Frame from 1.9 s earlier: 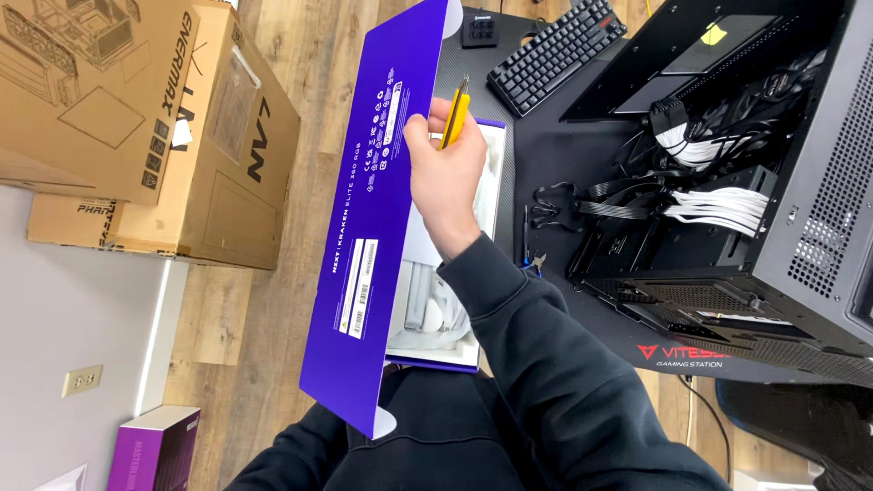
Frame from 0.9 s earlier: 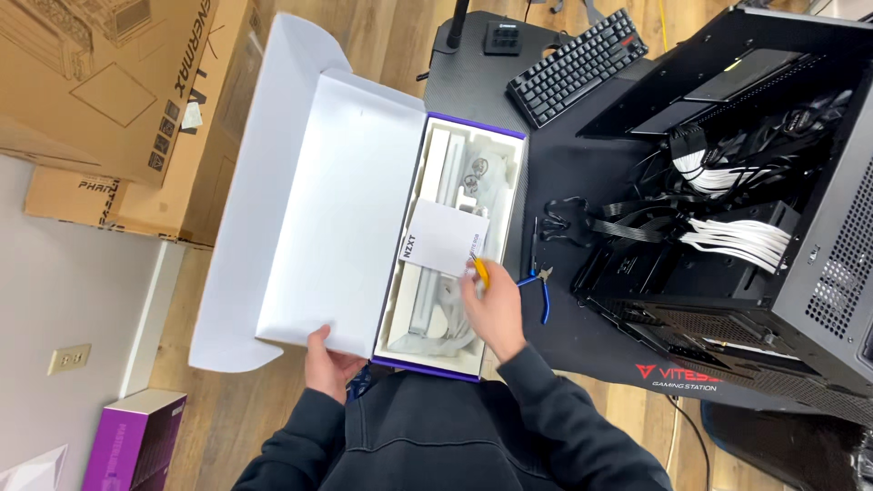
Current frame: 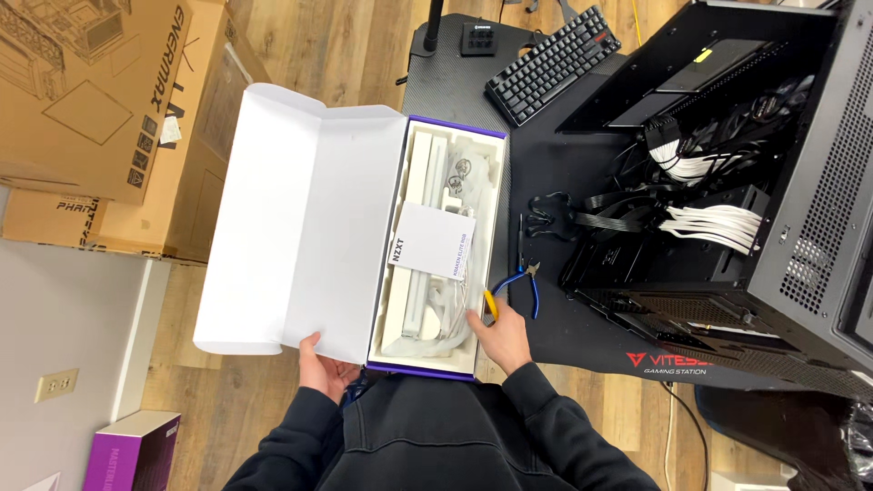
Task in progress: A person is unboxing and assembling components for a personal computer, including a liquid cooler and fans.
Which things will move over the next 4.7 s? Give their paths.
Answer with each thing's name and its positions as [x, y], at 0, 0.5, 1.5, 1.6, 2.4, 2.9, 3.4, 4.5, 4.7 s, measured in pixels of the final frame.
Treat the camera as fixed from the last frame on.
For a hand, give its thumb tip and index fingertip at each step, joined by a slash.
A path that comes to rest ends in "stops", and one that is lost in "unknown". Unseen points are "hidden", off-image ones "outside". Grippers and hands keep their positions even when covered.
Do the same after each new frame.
purple NZXT cooler box: [409, 239] [423, 237] [437, 232] stops
yellow utility knife: [491, 304] [516, 308] [509, 307] [510, 311] [575, 310] [549, 307] stops
white NZXT manual booklet: [432, 241] [432, 241] [432, 241] [432, 241] [432, 241] [480, 235] [405, 285] [341, 254] [341, 254]
left hand: [316, 331]/[343, 340] [338, 330]/[357, 324] [315, 332]/[350, 336] [305, 339]/[340, 344] [308, 363]/[317, 367] [308, 357]/[313, 364] [372, 298]/[369, 282] [339, 330]/[343, 327] [340, 335]/[345, 333]
right hand: [467, 313]/[485, 299] [491, 309]/[492, 319] [501, 323]/[508, 297] [505, 326]/[511, 301] [540, 304]/[555, 296] [485, 277]/[480, 251] [445, 340]/[447, 312] [490, 287]/[495, 270] [481, 262]/[485, 247]

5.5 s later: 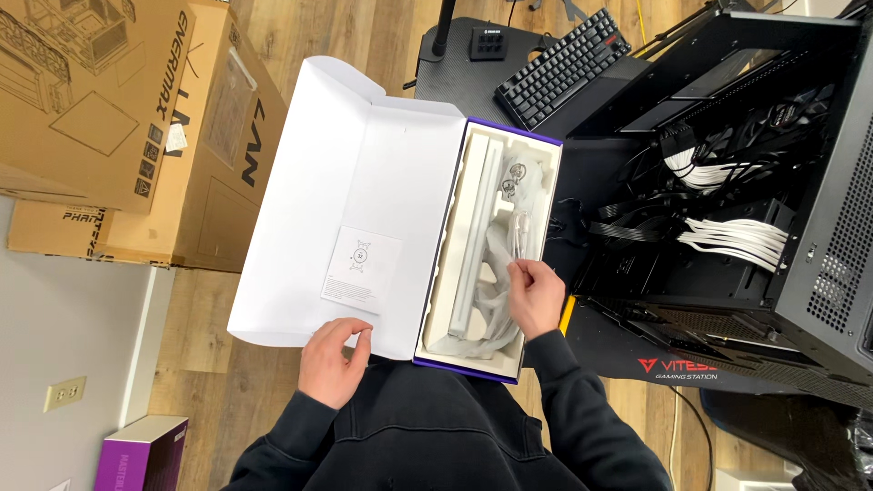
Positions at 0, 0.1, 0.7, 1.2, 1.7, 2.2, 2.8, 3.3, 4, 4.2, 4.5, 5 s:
frosted bag of other mounting accessories: [502, 259] [502, 263] [488, 283] [450, 280] [427, 265] [350, 328] [364, 353] [355, 365] [356, 367] [359, 365] [363, 365] [374, 362]
frosted bag of AMD brackets: hidden hidden [486, 330] [475, 320] [517, 329] [537, 316] [542, 314] [564, 308] [547, 307] stops
frosted bag of small mounting hardware: hidden hidden hidden hidden hidden hidden hidden hidden hidden hidden [492, 305] [526, 319]
left hand: [365, 333]/[370, 331] [374, 330]/[379, 328] [477, 316]/[476, 279] [446, 297]/[428, 260] [393, 270]/[403, 259] [378, 284]/[410, 325] [378, 296]/[409, 328] [374, 305]/[403, 337] stops
right hand: [514, 267]/[511, 270] [525, 266]/[522, 269] [536, 290]/[518, 278] [505, 314]/[495, 292] [556, 318]/[543, 290] [572, 313]/[565, 289] [577, 312]/[571, 289] [584, 310]/[581, 291] [555, 316]/[566, 302] [535, 311]/[542, 298] [485, 314]/[494, 304] [558, 319]/[552, 303]

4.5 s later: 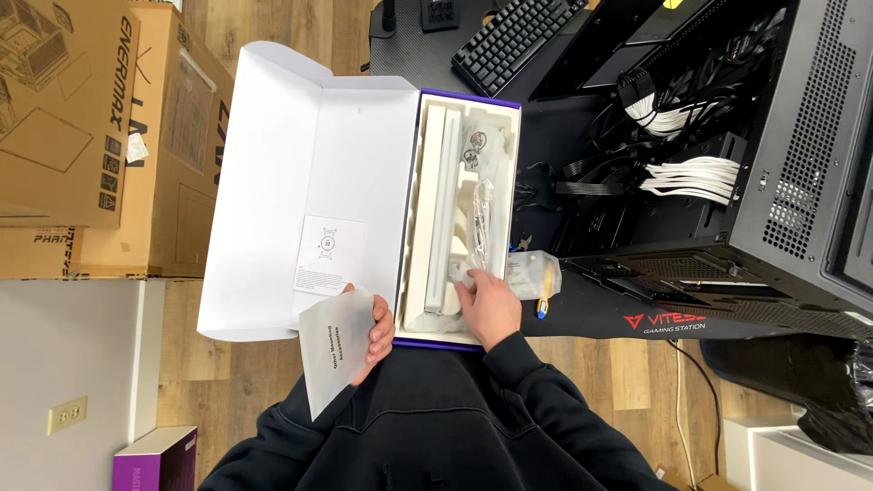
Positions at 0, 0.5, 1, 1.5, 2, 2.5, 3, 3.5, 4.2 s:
frosted bag of other mounting accessories: [336, 348] [349, 344] [386, 336] [433, 360] [504, 426] [559, 339] [560, 358] [532, 431] [505, 438]
frosted bag of AMD brackets: [532, 276] [532, 276] [532, 276] [532, 276] [532, 276] [532, 276] [532, 276] [532, 276] [609, 323]
frosted bag of small mounting hardware: [467, 277] [495, 285] [572, 360] [606, 442] [675, 478] outside [713, 451] hidden hidden
left hand: [350, 289]/[377, 317] [346, 288]/[377, 314] [384, 287]/[408, 317] [436, 315]/[456, 346] [500, 404]/[519, 423] [552, 368]/[543, 352] [547, 365]/[548, 345] [530, 443]/[527, 424] [496, 456]/[494, 435]
right hand: [460, 286]/[470, 276] [526, 280]/[519, 265] [591, 343]/[584, 331] [629, 430]/[621, 420] [707, 466]/[692, 459] [761, 489]/[744, 482] [725, 414]/[716, 410] [544, 287]/[548, 292] [597, 302]/[610, 318]

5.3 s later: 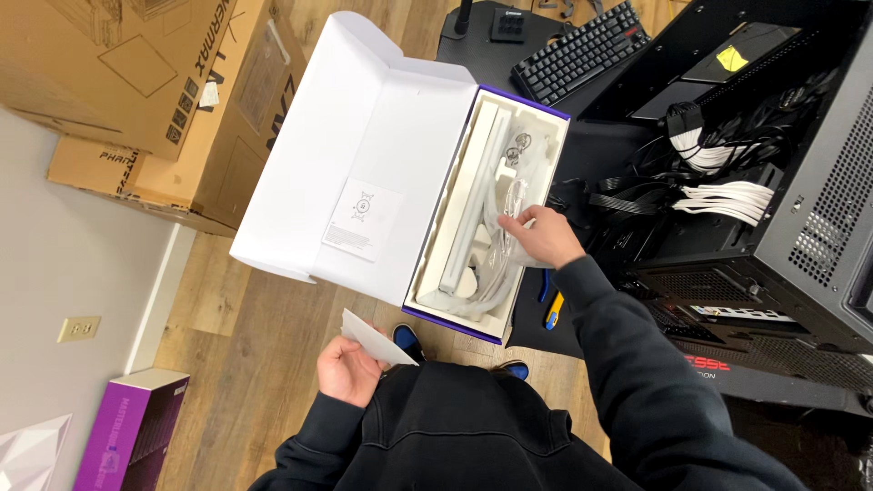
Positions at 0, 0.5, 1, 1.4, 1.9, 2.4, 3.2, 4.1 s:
frosted bag of other mounting accessories: [377, 340] [498, 339] [742, 445] [758, 326] [805, 317] stops
frosted bag of AMD brackets: [525, 250] [591, 390] [827, 484] outside outside outside outside outside
left hand: [357, 344]/[366, 327] [479, 330]/[490, 313] [725, 419]/[733, 405] [754, 345]/[727, 331] [838, 370]/[818, 341] outside outside outside
right hand: [506, 216]/[518, 232] [627, 344]/[597, 349] [860, 457]/[831, 455] outside outside outside outside outside

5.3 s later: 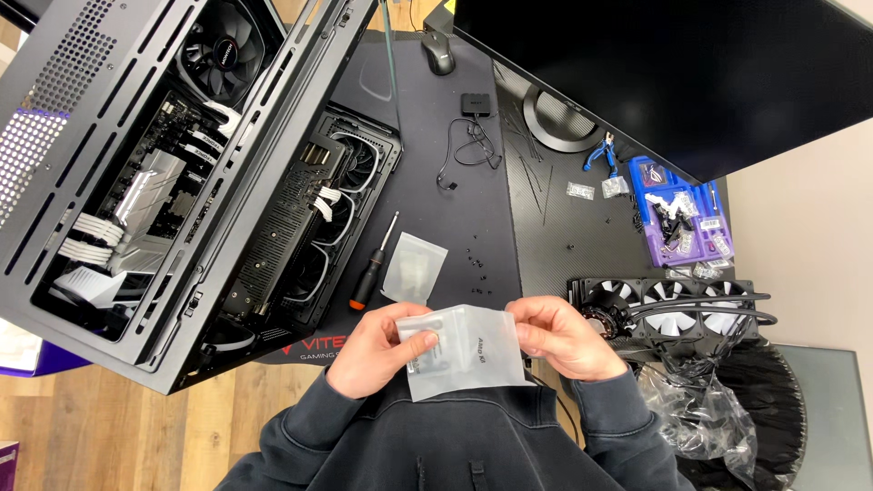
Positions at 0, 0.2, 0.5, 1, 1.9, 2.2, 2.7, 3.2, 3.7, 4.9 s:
frosted bag of other mounting accessories: [413, 269] [413, 269] [413, 269] [413, 269] [455, 248] [505, 232] [444, 130] [421, 112] stops
frosted bag of AMD brackets: [464, 352] [468, 349] [470, 415] [404, 410] [343, 360] [351, 348] [347, 376] [353, 332] [384, 331] [408, 312]
left hand: [437, 337]/[442, 322] [434, 344]/[438, 332] [422, 405]/[427, 397] [353, 411]/[360, 403] [297, 385]/[296, 367] [307, 369]/[306, 353] [309, 401]/[301, 386] [315, 353]/[315, 346] [349, 334]/[349, 323] [381, 352]/[378, 350]
right hand: [512, 326]/[497, 328] [520, 325]/[505, 334] [552, 402]/[543, 415] [489, 356]/[473, 350] [479, 272]/[474, 254] [513, 266]/[513, 241] [451, 142]/[453, 119] [395, 202]/[396, 215] [453, 336]/[446, 349] [478, 339]/[455, 332]

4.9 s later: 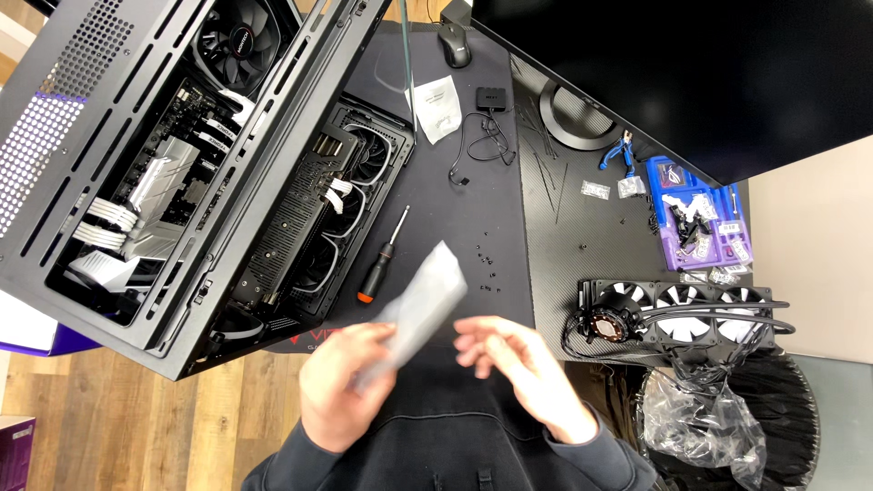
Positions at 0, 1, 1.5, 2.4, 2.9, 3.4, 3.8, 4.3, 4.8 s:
frosted bag of AMD brackets: [416, 311] [472, 340] [450, 355] [439, 376] [462, 345] [458, 323] [455, 319] [460, 311] [470, 350]
left hand: [388, 351]/[385, 348] [473, 343]/[466, 336] [438, 317]/[434, 327] [439, 346]/[408, 359] [446, 332]/[415, 345] [427, 321]/[397, 336] [461, 328]/[419, 342] [412, 326]/[388, 351] [413, 303]/[418, 294]
right hand: [486, 341]/[463, 333] [467, 351]/[473, 363] [462, 352]/[468, 367] [458, 355]/[470, 367] [488, 344]/[464, 331] [489, 339]/[461, 309] [483, 322]/[466, 308] [498, 313]/[483, 294] [480, 315]/[468, 303]

